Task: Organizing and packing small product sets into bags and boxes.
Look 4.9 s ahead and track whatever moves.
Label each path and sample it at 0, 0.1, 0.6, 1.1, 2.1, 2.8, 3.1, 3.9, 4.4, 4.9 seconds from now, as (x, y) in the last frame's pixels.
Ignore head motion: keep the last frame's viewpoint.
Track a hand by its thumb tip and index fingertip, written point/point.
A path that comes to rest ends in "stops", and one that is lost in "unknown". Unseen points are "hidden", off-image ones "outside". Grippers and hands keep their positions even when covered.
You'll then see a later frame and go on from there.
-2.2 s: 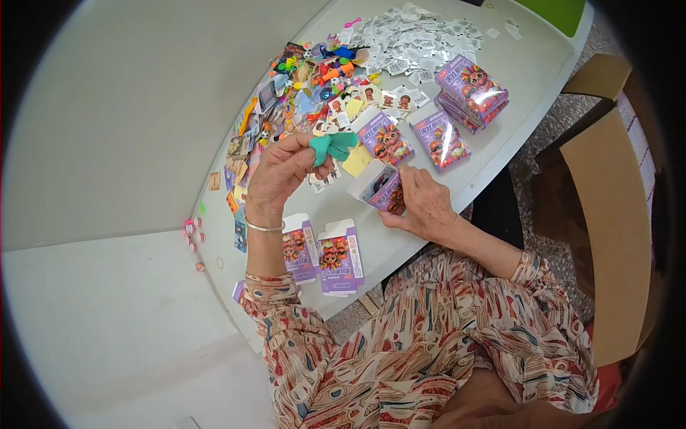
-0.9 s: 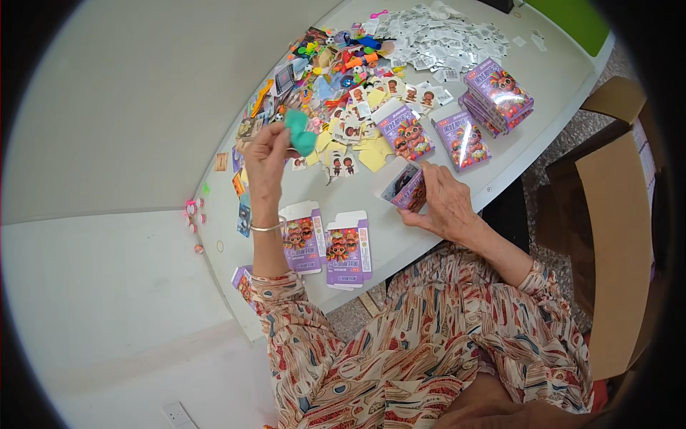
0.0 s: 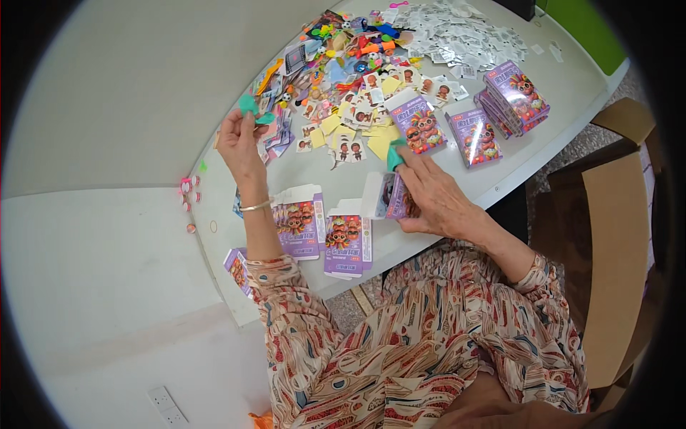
purple toy box: (394, 196) (396, 190) (425, 193) (419, 194) (404, 178) (409, 179) (411, 183) (403, 179) (407, 182) (410, 179)
green balloon: (253, 108) (275, 119) (295, 104) (317, 85) (397, 171) (415, 182) (411, 176) (399, 176) (407, 180) hidden
left hand: (250, 112)/(251, 108) (271, 123)/(273, 119) (291, 106)/(293, 102) (315, 94)/(311, 89) (378, 169)/(390, 150) (405, 193)/(409, 173) (400, 187)/(403, 172) (382, 173)/(388, 162) (393, 189)/(397, 170) (407, 190)/(406, 165)
right hand: (407, 220)/(400, 170) (410, 217)/(406, 164) (418, 213)/(429, 164) (416, 216)/(429, 168) (401, 205)/(424, 150) (402, 204)/(424, 148) (403, 205)/(422, 147) (404, 202)/(412, 156) (405, 205)/(416, 158) (403, 205)/(423, 148)

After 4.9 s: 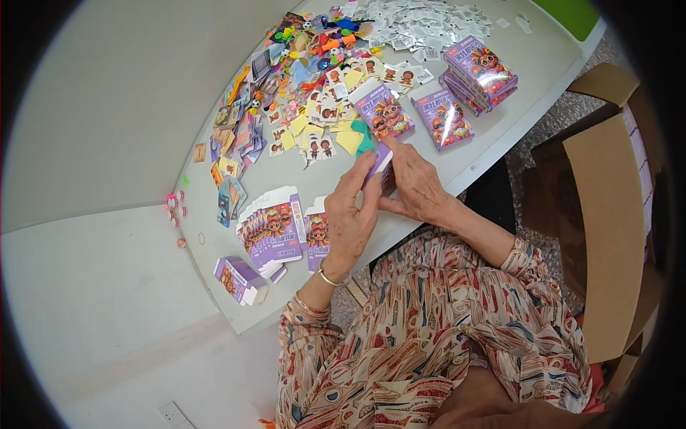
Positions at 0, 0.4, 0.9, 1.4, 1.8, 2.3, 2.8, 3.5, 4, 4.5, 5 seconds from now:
purple toy box: (381, 168) (384, 171) (381, 169) (382, 174) (406, 156) (409, 129) stops
purple toy box: (318, 235) (318, 235) (318, 235) (318, 235) (318, 235) (329, 238) (339, 214) (377, 211) (385, 208) stops
left hand: (377, 180)/(373, 155) (375, 179)/(371, 158) (371, 194)/(372, 166) (373, 194)/(371, 162) (384, 114)/(363, 85) (338, 235)/(326, 208) (349, 188)/(335, 190) (368, 209)/(362, 181) (383, 225)/(375, 180) (378, 210)/(366, 177) (364, 193)/(367, 180)
right hand: (377, 195)/(389, 136) (378, 199)/(392, 134) (376, 199)/(390, 137) (377, 199)/(384, 143) (401, 180)/(421, 120) (377, 202)/(387, 159) (354, 230)/(367, 166) (378, 229)/(389, 187) (389, 230)/(394, 185) (389, 227)/(394, 184) (392, 232)/(395, 187)

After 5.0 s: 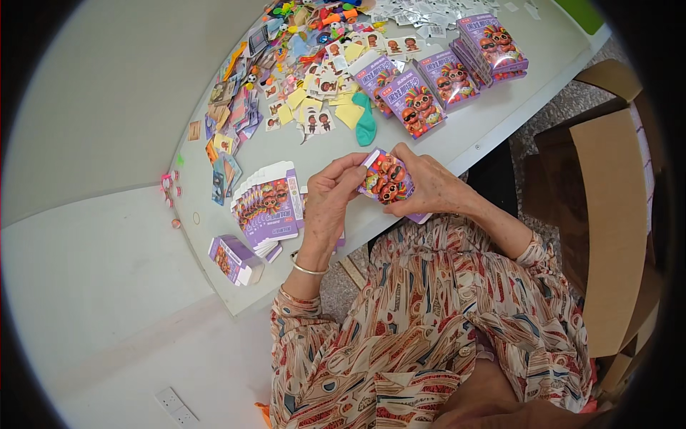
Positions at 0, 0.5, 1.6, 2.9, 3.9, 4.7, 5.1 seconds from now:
purple toy box: (390, 181) (396, 180) (416, 178) (367, 161) (381, 160) (383, 167) (377, 170)
green balloon: (364, 120) (364, 120) (363, 115) (332, 146) (371, 130) (368, 159) (361, 165)
small silver sachet: hidden hidden hidden hidden hidden (402, 20) (381, 21)
left hand: (364, 168)/(368, 155) (371, 184)/(371, 160) (368, 121)/(345, 108) (325, 143)/(322, 132) (356, 172)/(368, 152) (406, 22)/(394, 15) (378, 18)/(376, 22)
right hand: (392, 210)/(396, 164) (393, 209)/(399, 166) (411, 198)/(415, 146) (369, 182)/(382, 134) (367, 187)/(384, 144) (369, 194)/(386, 150) (367, 196)/(382, 153)

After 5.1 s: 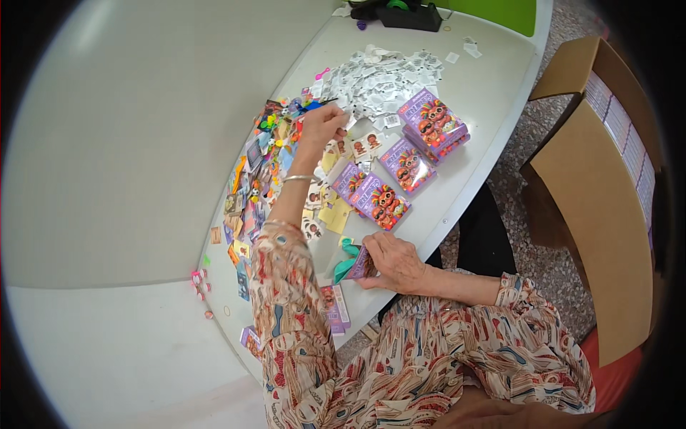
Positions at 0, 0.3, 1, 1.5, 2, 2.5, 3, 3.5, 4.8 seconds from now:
purple toy box: (359, 263) (366, 257) (369, 256) (378, 251) (373, 251) (371, 256) (368, 260) stops
green balloon: (346, 261) (351, 252) (357, 249) (365, 229) (370, 242) (370, 251) (365, 255) stops
small silver sachet: (348, 120) (322, 192) (321, 255) (345, 251) (367, 248) (367, 254) (362, 257) hidden hidden
small silver sachet: (348, 120) (324, 190) (328, 250) (323, 248) stops
dark picture card: (243, 285) (243, 285) (243, 285) (243, 285) (243, 285) (250, 278) (249, 286) (334, 259) (342, 246)
blue picture card: hidden hidden hidden hidden hidden hidden (249, 286) (333, 260) (337, 247)
left hand: (345, 118)/(344, 122) (310, 193)/(312, 192) (313, 254)/(313, 250) (361, 267)/(359, 254) (259, 249)/(254, 246) (244, 260)/(237, 257) (243, 283)/(235, 278) (318, 280)/(309, 276) (335, 254)/(331, 240)
right hand: (363, 281)/(368, 244) (366, 273)/(371, 234) (369, 272)/(373, 232) (378, 271)/(365, 228) (376, 266)/(369, 229) (376, 271)/(368, 235) (373, 273)/(369, 239) (371, 273)/(368, 237) (371, 273)/(365, 235)

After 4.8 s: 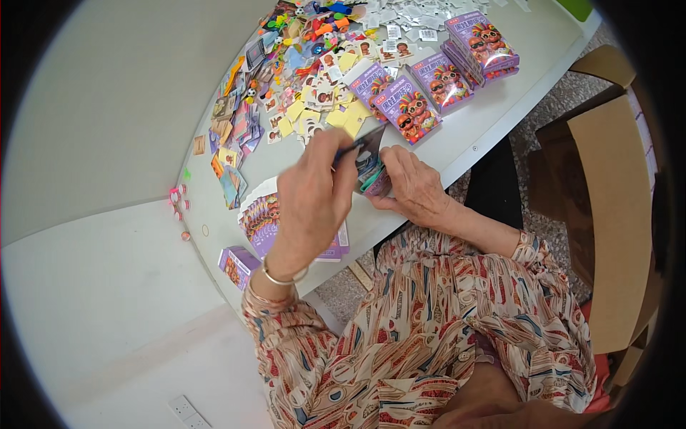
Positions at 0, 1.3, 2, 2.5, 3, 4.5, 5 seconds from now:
dark picture card: (364, 150) (354, 159) (359, 160) (367, 169) (371, 175) (370, 172) hidden
blue picture card: (358, 151) (331, 191) (278, 153) stops
small pink toy: hidden hidden hidden hidden (285, 97) (379, 174) (378, 174)
left hand: (349, 163)/(349, 142) (304, 208)/(294, 191) (344, 180)/(336, 169) (351, 187)/(355, 170) (290, 119)/(289, 116) (333, 185)/(329, 171) (366, 187)/(361, 166)

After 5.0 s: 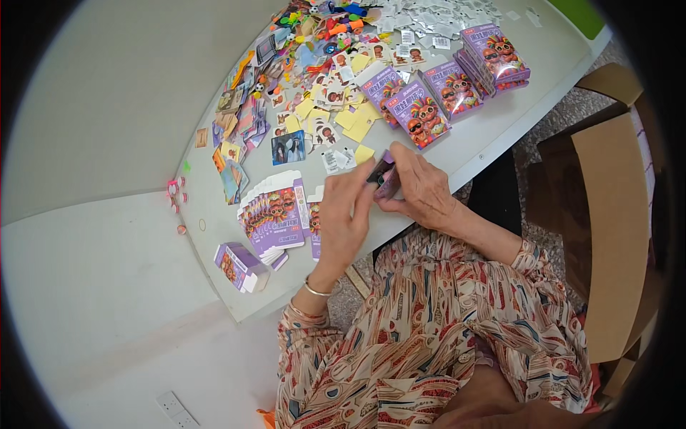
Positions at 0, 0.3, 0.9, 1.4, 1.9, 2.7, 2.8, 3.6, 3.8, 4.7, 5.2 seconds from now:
purple toy box: (418, 115) (418, 115) (418, 115) (418, 115) (429, 100) (440, 92) stops
purple toy box: (386, 178) (383, 173) (397, 188) (419, 154) (476, 109) (453, 79) (462, 81) stops
purple toy box: (384, 92) (384, 92) (384, 92) (384, 92) (384, 92) (391, 111) (391, 127) (420, 152) (423, 150) (428, 160) (428, 157)
left hand: (375, 188)/(370, 167) (380, 185)/(375, 163) (379, 189)/(378, 171) (406, 168)/(381, 126) (435, 134)/(423, 80) (402, 148)/(374, 83) (404, 160)/(381, 101) (356, 142)/(334, 130) (357, 135)/(339, 131) (405, 169)/(412, 154) (402, 77)/(390, 71)
right hand: (384, 201)/(391, 147) (384, 190)/(394, 140) (386, 205)/(401, 155) (412, 171)/(440, 115) (460, 122)/(502, 72) (431, 104)/(450, 65) (418, 139)/(435, 94) (403, 175)/(434, 124) (405, 174)/(435, 125) (408, 186)/(436, 138) (407, 183)/(442, 134)

